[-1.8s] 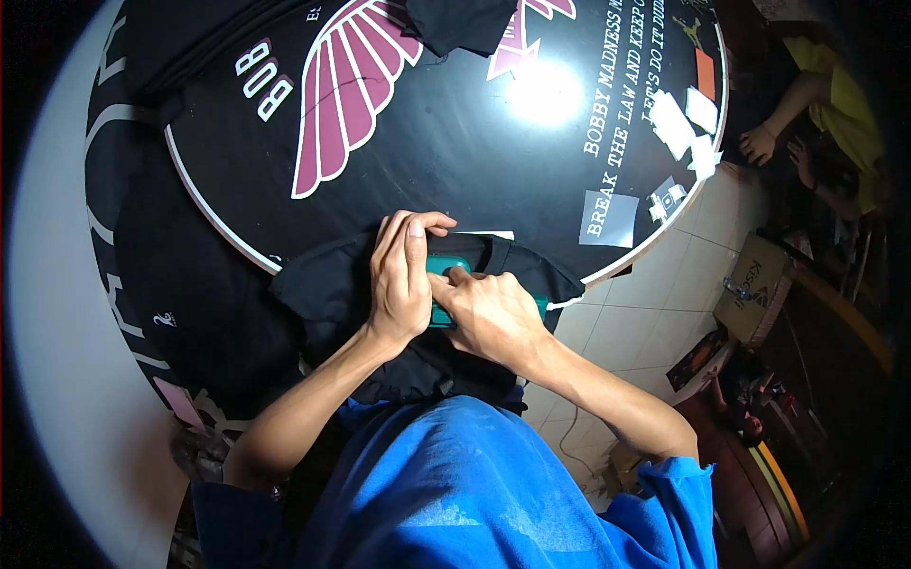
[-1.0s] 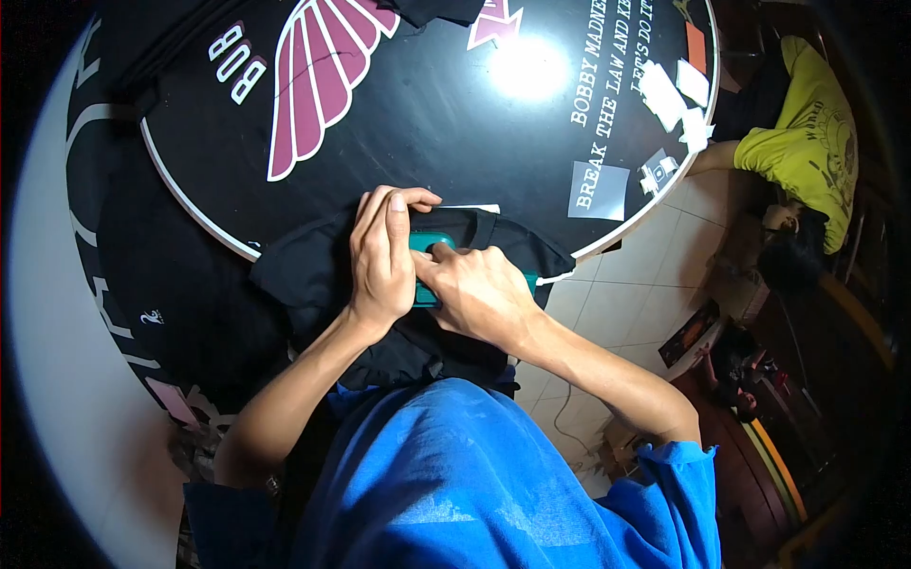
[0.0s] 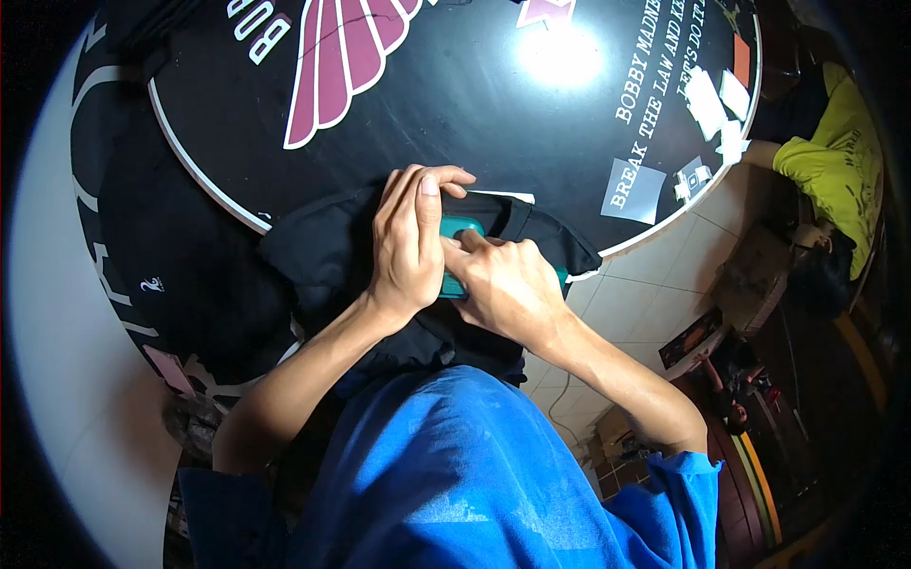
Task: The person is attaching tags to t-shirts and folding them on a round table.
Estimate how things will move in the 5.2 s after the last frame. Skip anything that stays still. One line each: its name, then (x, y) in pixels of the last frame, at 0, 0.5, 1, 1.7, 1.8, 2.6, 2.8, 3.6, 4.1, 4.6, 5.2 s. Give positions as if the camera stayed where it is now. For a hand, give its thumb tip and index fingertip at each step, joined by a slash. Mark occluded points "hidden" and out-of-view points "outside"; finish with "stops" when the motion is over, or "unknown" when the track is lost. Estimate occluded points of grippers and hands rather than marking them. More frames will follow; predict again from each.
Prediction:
teal clothes iron: (467, 256) (464, 255) (467, 256) (466, 256) (466, 256) (466, 256) (466, 257) (468, 252) (468, 239) (464, 231) (464, 231)
left hand: (426, 183)/(460, 180) (418, 184)/(448, 158) (421, 185)/(448, 160) (424, 188)/(452, 169) (424, 188)/(452, 169) (424, 189)/(451, 172) (423, 187)/(453, 170) (437, 166)/(462, 159) (441, 153)/(463, 150) stops
right hand: (468, 285)/(461, 256) (471, 291)/(447, 248) (466, 283)/(461, 258) (470, 290)/(459, 256) (470, 290)/(460, 256) (469, 287)/(461, 258) (470, 287)/(461, 258) (473, 264)/(459, 233) (468, 251)/(458, 213) stops

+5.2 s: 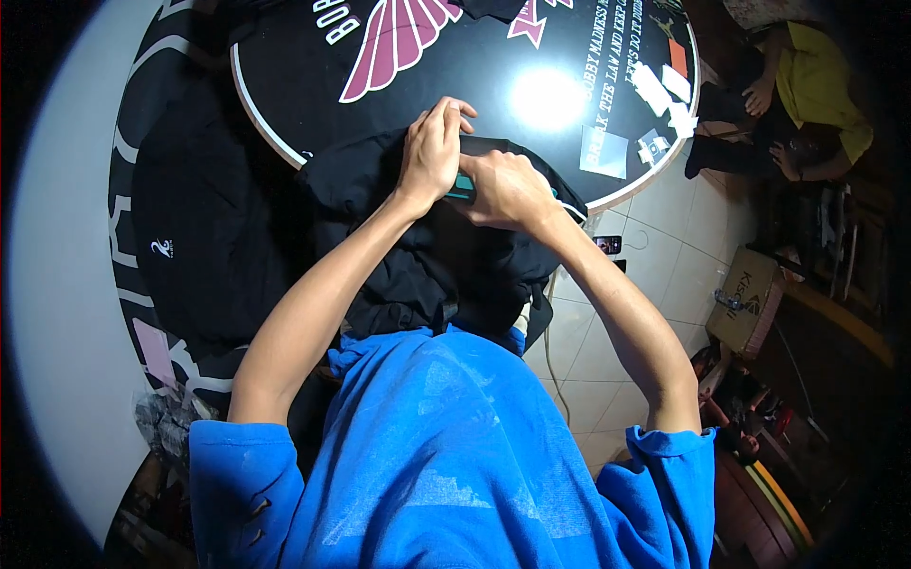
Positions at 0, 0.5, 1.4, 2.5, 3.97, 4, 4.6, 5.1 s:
teal clothes iron: (470, 181) (469, 177) (580, 90) (587, 92) stops
black t-shirt with neck label: (441, 245) (441, 245) (441, 245) (444, 232) (439, 229) (437, 228) (446, 242) (421, 251)
left hand: (454, 105)/(468, 117) (455, 102)/(470, 114) (362, 178)/(380, 181) (330, 248)/(323, 253) (315, 251)/(307, 247) (307, 252)/(297, 242) (308, 298)/(291, 305) (266, 282)/(263, 269)
right hand: (469, 206)/(461, 174) (468, 199)/(461, 165) (559, 111)/(599, 97) (579, 238)/(572, 263) (567, 269)/(569, 256) (572, 270)/(578, 254) (589, 319)/(594, 305) (631, 312)/(629, 297)

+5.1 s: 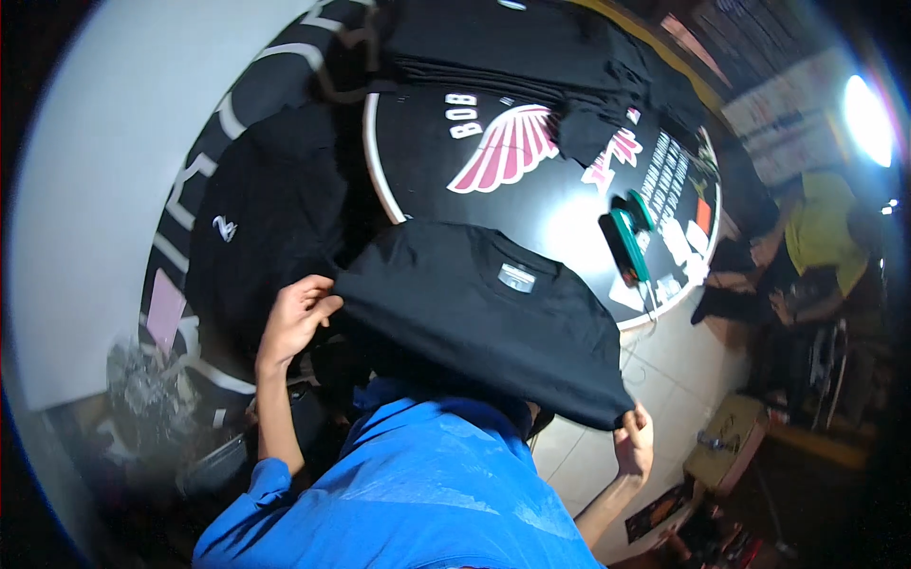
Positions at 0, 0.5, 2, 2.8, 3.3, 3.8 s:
black t-shirt with neck label: (481, 324) (482, 322) outside (507, 40) (499, 41) (499, 41)
left hand: (340, 302)/(338, 291) (344, 303)/(350, 292) outside (381, 43)/(375, 43) (361, 125)/(360, 119) (333, 265)/(308, 237)
right hand: (626, 412)/(625, 402) (642, 424)/(640, 395) outside/(763, 0) (626, 84)/(639, 88) (604, 126)/(611, 120) (496, 338)/(493, 294)

